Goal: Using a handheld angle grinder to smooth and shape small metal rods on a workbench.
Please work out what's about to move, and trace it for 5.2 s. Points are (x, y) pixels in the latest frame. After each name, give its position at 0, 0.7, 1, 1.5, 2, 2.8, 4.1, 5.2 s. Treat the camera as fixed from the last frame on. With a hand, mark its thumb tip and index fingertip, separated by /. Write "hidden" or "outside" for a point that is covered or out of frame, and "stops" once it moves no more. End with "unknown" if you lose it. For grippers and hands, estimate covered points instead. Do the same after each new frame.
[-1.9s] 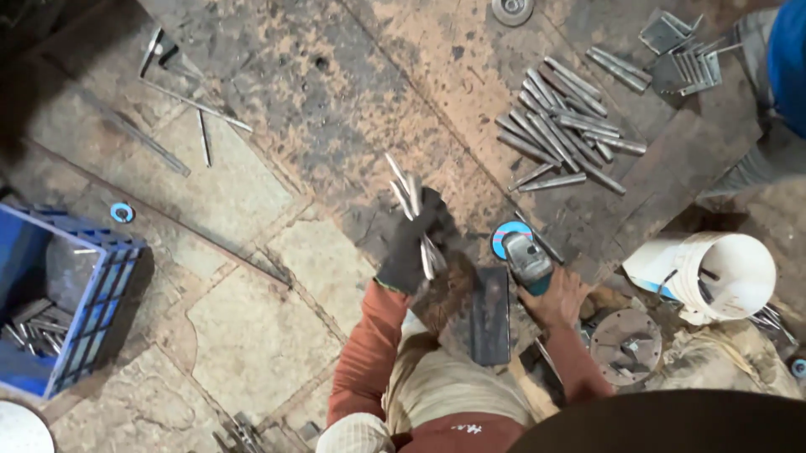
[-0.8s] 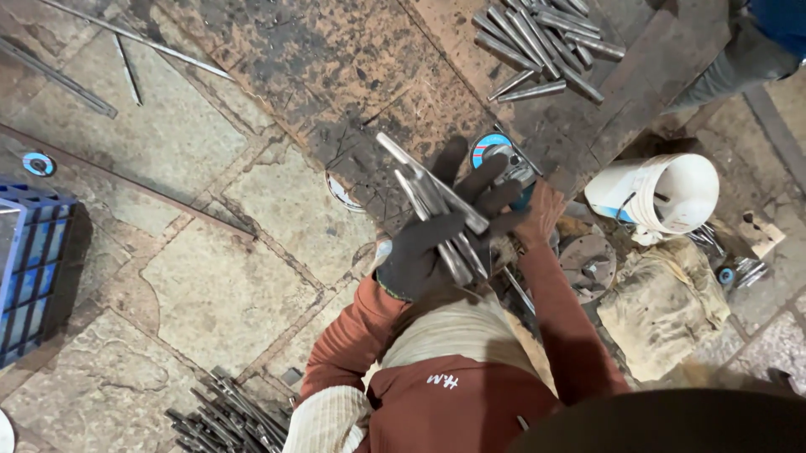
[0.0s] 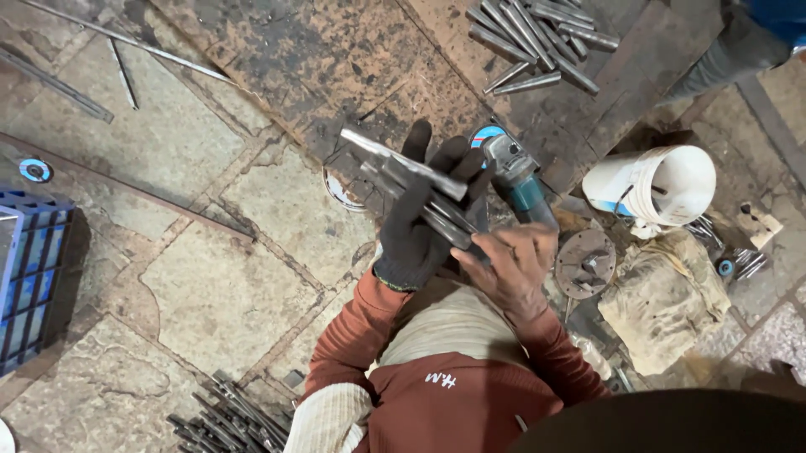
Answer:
bunch of tapered metal rods: (416, 186) (428, 210) (430, 217) (435, 225) (441, 229) (451, 236) (440, 215) (439, 205)
left hand: (414, 177)/(421, 126) (444, 204)/(451, 153) (440, 209)/(448, 152) (437, 218)/(446, 154) (436, 224)/(446, 155) (454, 255)/(452, 231) (439, 204)/(443, 137) (362, 186)/(449, 138)
right hand: (453, 250)/(477, 237) (468, 226)/(479, 213) (491, 220)/(484, 227) (482, 247)/(500, 224) (497, 242)/(528, 238) (522, 255)/(519, 266) (496, 258)/(508, 250) (476, 248)/(472, 225)

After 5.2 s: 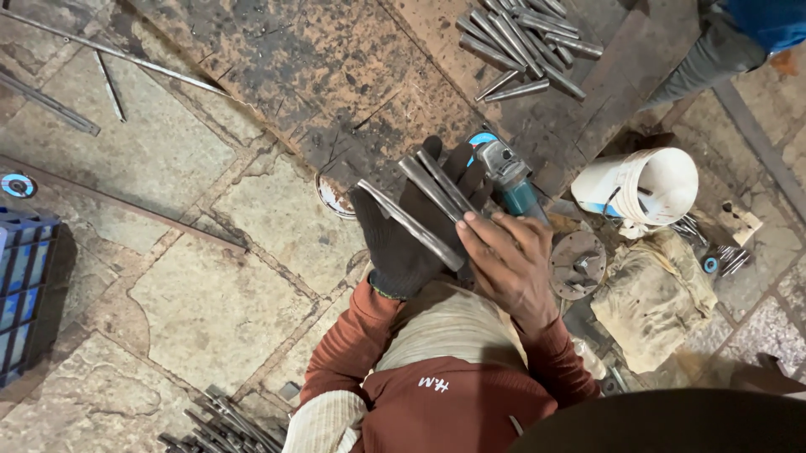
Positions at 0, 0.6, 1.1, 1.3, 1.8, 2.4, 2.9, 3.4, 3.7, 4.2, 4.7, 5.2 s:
bunch of tapered metal rods: (428, 208) (431, 213) (431, 213) (432, 210) (430, 200) (433, 187) (429, 189) (422, 187) (330, 43) outside outside outside
left hand: (351, 189)/(436, 142) (356, 191)/(447, 149) (357, 194)/(445, 159) (356, 192)/(445, 157) (388, 205)/(438, 177) (395, 223)/(408, 198) (380, 192)/(425, 174) (402, 156)/(415, 157) (332, 48)/(319, 37) (304, 3)/outside (404, 135)/(390, 103) (447, 229)/(437, 194)
right hand: (467, 249)/(461, 227) (466, 243)/(465, 189) (462, 239)/(473, 186) (461, 240)/(478, 184) (434, 257)/(471, 192) (419, 251)/(412, 209) (428, 243)/(414, 208) (445, 250)/(454, 216) (491, 283)/(498, 260) (490, 295)/(497, 272) (487, 288)/(492, 268) (521, 255)/(535, 226)

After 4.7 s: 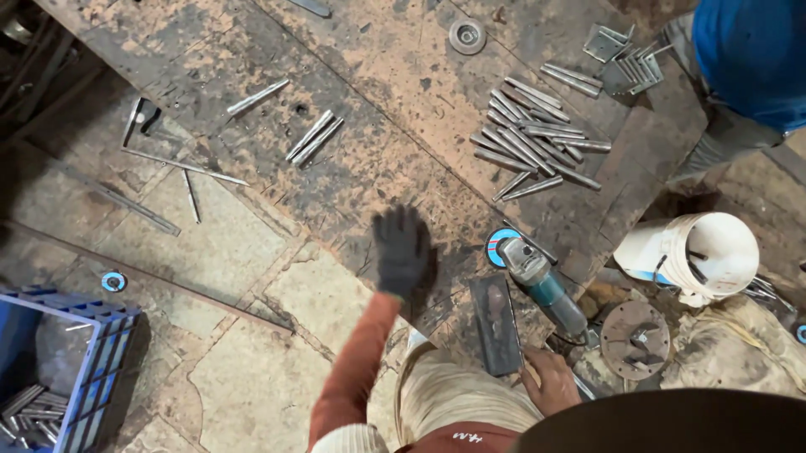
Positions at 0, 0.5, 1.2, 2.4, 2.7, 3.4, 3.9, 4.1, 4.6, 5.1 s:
tapered metal rod: hidden hidden hidden (348, 122) (348, 122) (348, 122) (361, 124) (383, 166) (448, 212) (448, 207)
left hand: (423, 231)/(409, 208) (472, 311)/(459, 279) (467, 316)/(450, 292) (464, 318)/(448, 293) (448, 297)/(437, 278) (398, 223)/(356, 214) (392, 219)/(351, 210) stops
right hand: (523, 372)/(525, 350) (549, 333)/(557, 303) (508, 272)/(529, 237) (504, 265)/(531, 240) (507, 269)/(534, 245) (372, 153)/(362, 118) (357, 137)/(347, 130) (376, 161)/(368, 148) (452, 203)/(431, 203) (453, 203)/(433, 198)

